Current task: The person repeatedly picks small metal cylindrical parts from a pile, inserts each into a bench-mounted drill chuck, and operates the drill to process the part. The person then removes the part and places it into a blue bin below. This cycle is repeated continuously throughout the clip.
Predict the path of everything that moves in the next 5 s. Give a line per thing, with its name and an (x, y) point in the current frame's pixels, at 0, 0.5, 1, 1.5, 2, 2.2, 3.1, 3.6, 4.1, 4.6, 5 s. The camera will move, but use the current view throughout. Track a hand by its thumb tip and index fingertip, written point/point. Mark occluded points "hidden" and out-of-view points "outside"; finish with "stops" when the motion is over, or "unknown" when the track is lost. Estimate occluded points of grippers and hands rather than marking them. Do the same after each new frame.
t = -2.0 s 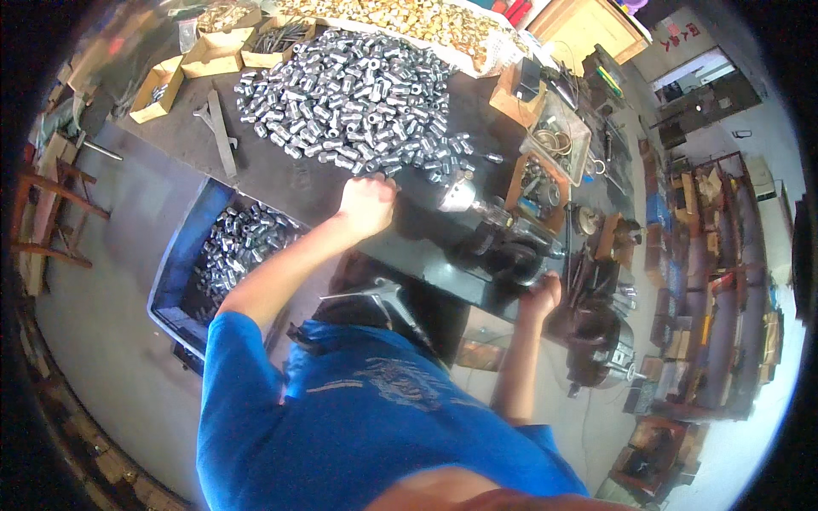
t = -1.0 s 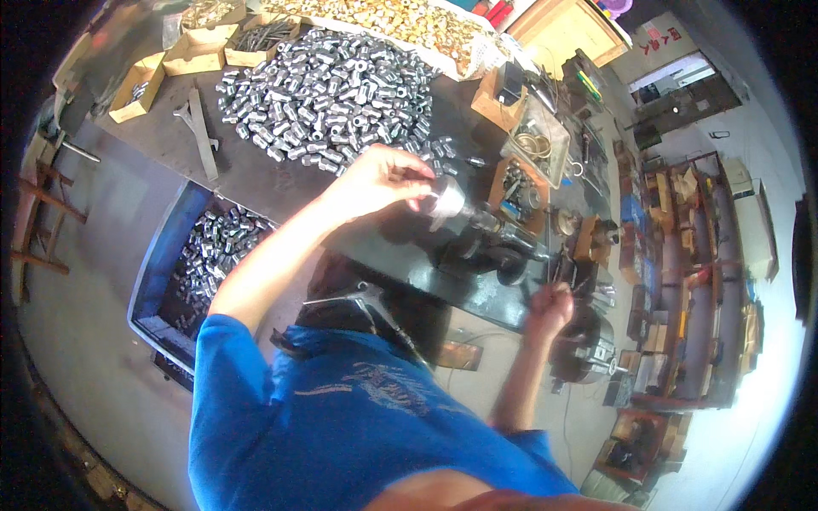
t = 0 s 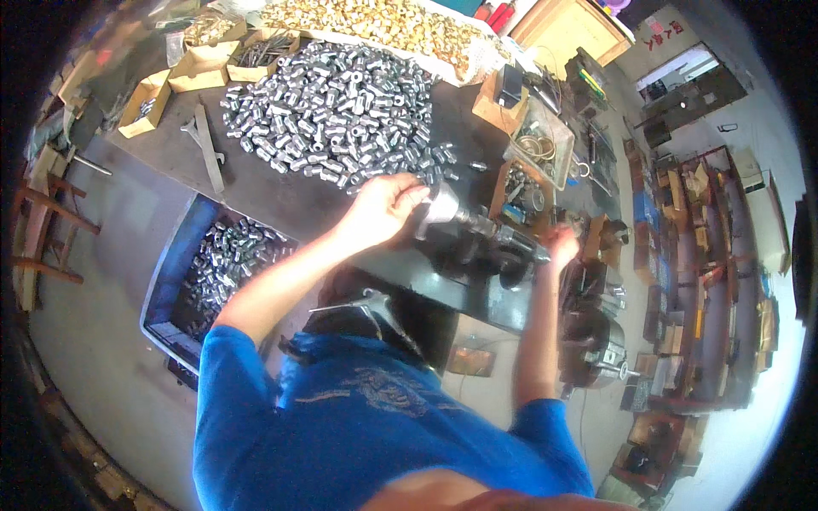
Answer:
small silver metal cylindrical part: (424, 198) (428, 197) hidden hidden hidden (425, 199) (419, 194) (415, 191) (384, 222) (388, 227) (382, 231)
hand drill crank handle: (550, 248) (527, 283) (535, 269) (524, 277) (529, 299) (533, 299) (525, 284) (556, 267) (524, 278) stops
left hand: (422, 191)/(416, 200) (426, 188)/(417, 205) (426, 192)/(423, 195) (429, 181)/(414, 199) (426, 184)/(410, 202) (426, 183)/(413, 205) (431, 179)/(413, 205) (417, 175)/(404, 207) (376, 229)/(383, 211) (395, 252)/(396, 210) (394, 252)/(390, 215)
right hand: (561, 230)/(556, 231) (538, 271)/(535, 272) (539, 254)/(533, 250) (535, 265)/(530, 263) (552, 295)/(544, 297) (558, 295)/(550, 296) (542, 269)/(536, 270) (587, 259)/(580, 257) (539, 274)/(531, 272) stops

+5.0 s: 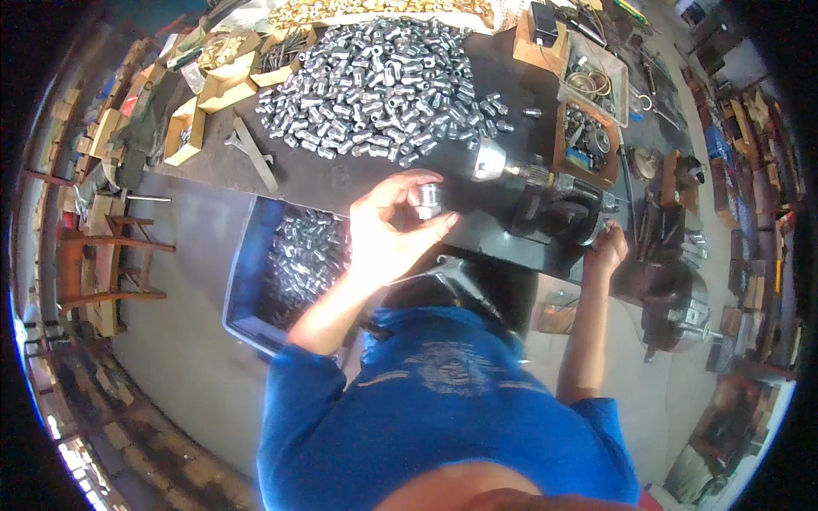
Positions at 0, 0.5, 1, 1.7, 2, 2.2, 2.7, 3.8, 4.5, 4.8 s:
small silver metal cylindrical part: (429, 199) (363, 213) hidden hidden hidden hidden hidden hidden hidden hidden
small silver metal cylindrical part: hidden hidden hidden (475, 157) (464, 161) (454, 164) (475, 153) stops
hand drill crank handle: (599, 230) (599, 232) (601, 230) (602, 235) (603, 236) (604, 237) (604, 250) (630, 229) (601, 246) (604, 230)
left hand: (447, 219)/(435, 181) (376, 223)/(363, 201) (400, 200)/(392, 176) (463, 178)/(465, 165) (454, 181)/(444, 173) (448, 170)/(449, 156) (472, 154)/(476, 150) (471, 143)/(459, 162) (476, 143)/(469, 162) (475, 143)/(468, 162)
right hand: (614, 224)/(607, 222) (614, 223)/(606, 222) (616, 221)/(609, 221) (615, 221)/(610, 221) (615, 222)/(609, 221) (615, 221)/(610, 219) (626, 236)/(619, 238) (661, 213)/(652, 215) (621, 231)/(613, 234) (615, 211)/(608, 214)

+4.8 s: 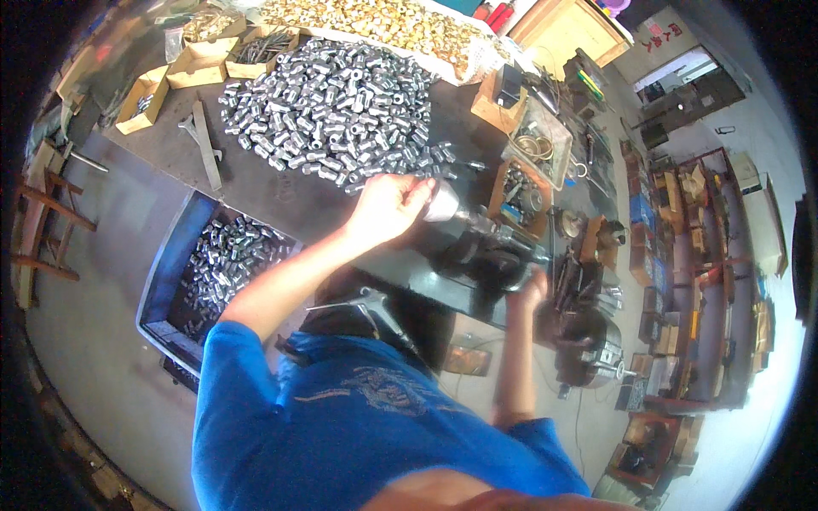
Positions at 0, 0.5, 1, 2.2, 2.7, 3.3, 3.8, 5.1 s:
small silver metal cylindrical part: (422, 190) (421, 188) (417, 193) (342, 197) hidden hidden hidden hidden
hand drill crank handle: (525, 278) (555, 266) (539, 256) (520, 280) (520, 279) (520, 281) (526, 285) (555, 271)
left hand: (428, 184)/(416, 200) (425, 178)/(410, 202) (415, 193)/(415, 189) (337, 220)/(339, 181) (265, 240)/(263, 227) (416, 207)/(419, 195) (421, 196)/(427, 186) (417, 201)/(429, 195)
right hand: (538, 263)/(531, 265) (585, 259)/(577, 256) (549, 240)/(540, 244) (536, 275)/(529, 271) (532, 274)/(527, 272) (537, 273)/(530, 272) (540, 276)/(534, 275) (587, 256)/(578, 262)

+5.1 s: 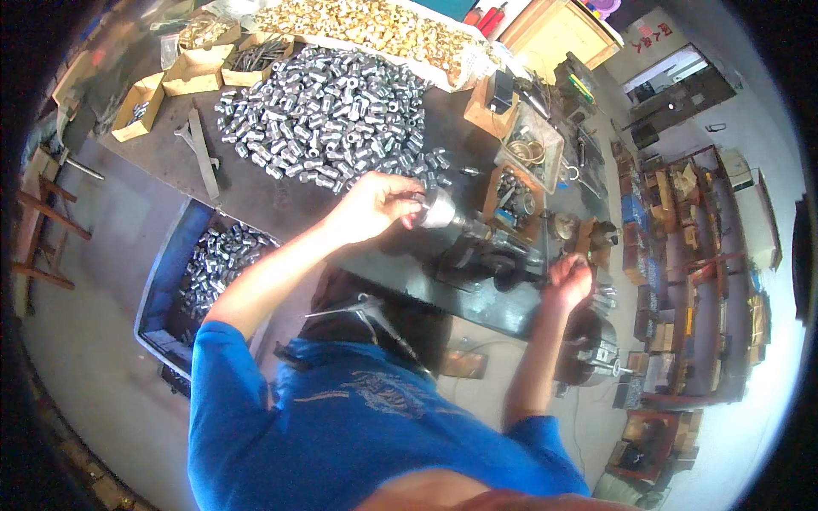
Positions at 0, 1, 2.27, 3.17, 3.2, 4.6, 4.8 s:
small silver metal cylindrical part: (419, 202) (422, 202) (387, 205) (289, 232) (277, 239) hidden hidden
hand drill crank handle: (548, 273) (525, 273) (542, 290) (513, 280) stops
left hand: (414, 208)/(425, 202) (419, 204)/(424, 198) (371, 214)/(384, 195) (299, 242)/(298, 220) (281, 251)/(278, 232) (402, 206)/(399, 199) (394, 197)/(391, 196)
right hand: (580, 258)/(572, 264) (533, 250)/(525, 250) (573, 282)/(565, 281) (530, 273)/(522, 274) stops

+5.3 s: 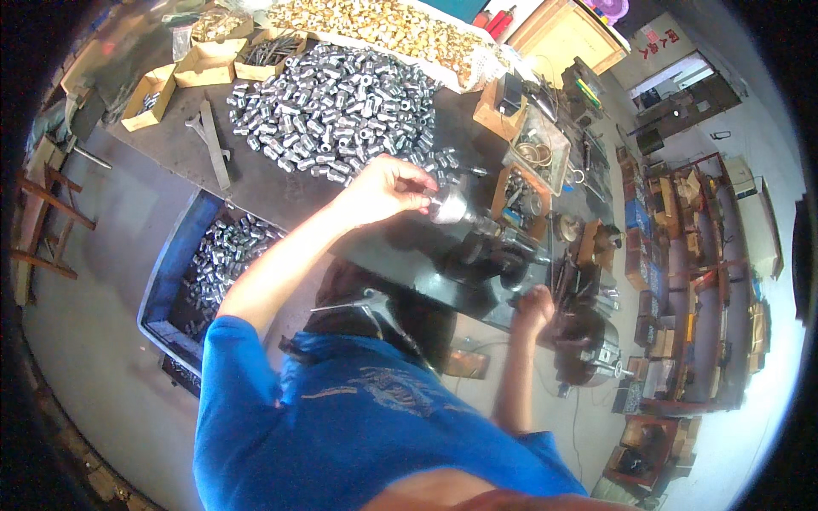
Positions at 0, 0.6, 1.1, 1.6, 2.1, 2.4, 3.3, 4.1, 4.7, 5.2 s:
small silver metal cylindrical part: (433, 198) (432, 200) (434, 200) (429, 198) (395, 203) (391, 202) hidden hidden hidden hidden
hand drill crank handle: (524, 298) (541, 254) (550, 258) (527, 279) (535, 301) (525, 280) (522, 281) (524, 285) (530, 300) (532, 299)
left hand: (427, 202)/(435, 193) (428, 210)/(438, 196) (433, 196)/(434, 200) (427, 189)/(422, 203) (393, 220)/(384, 201) (398, 226)/(369, 204) (315, 221)/(312, 207) (420, 198)/(424, 192) (429, 195)/(431, 199) (429, 200)/(436, 196)
right hand: (545, 287)/(538, 289) (547, 238)/(539, 241) (576, 240)/(568, 238) (543, 258)/(534, 261) (568, 292)/(559, 291) (536, 273)/(530, 272) (534, 273)/(529, 271) (537, 274)/(531, 274) (552, 292)/(541, 295) (556, 293)/(546, 295)

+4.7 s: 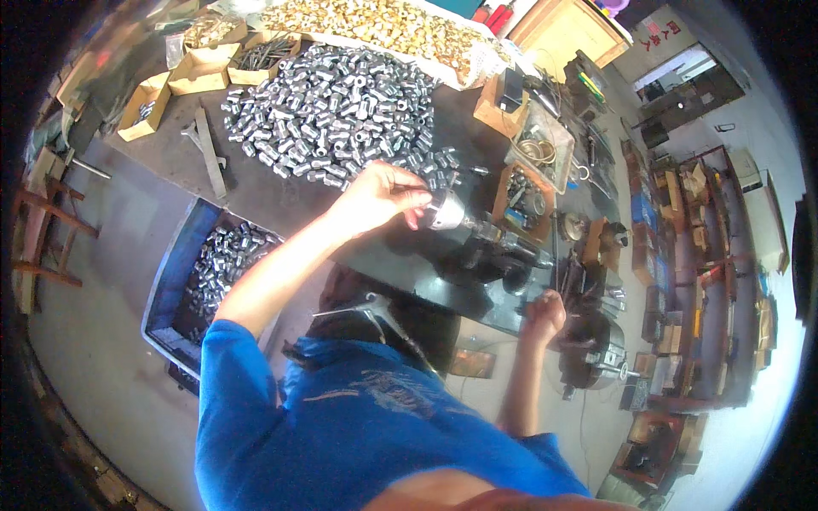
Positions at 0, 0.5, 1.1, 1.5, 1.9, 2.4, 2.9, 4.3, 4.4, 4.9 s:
small silver metal cylindrical part: (431, 203) (432, 203) (430, 202) (430, 200) (424, 202) (408, 192) (381, 185) hidden hidden hidden
small silver metal cylindrical part: hidden hidden hidden hidden hidden hidden hidden (380, 195) (380, 193) (430, 201)
hand drill crank handle: (534, 301) (537, 300) (531, 273) (547, 253) (544, 297) (553, 255) (525, 298) (526, 284) stops
left hand: (427, 198)/(429, 202) (426, 204)/(433, 199) (427, 207)/(436, 199) (434, 200)/(436, 201) (423, 192)/(420, 206) (395, 199)/(401, 189) (380, 206)/(367, 185) (372, 206)/(371, 196) (372, 207)/(370, 197) (421, 202)/(428, 196)
right hand: (557, 293)/(545, 296) (561, 294)/(550, 297) (541, 254)/(536, 247) (552, 236)/(546, 234) (576, 292)/(565, 293) (579, 236)/(569, 237) (549, 288)/(539, 288) (540, 275)/(534, 275) stops

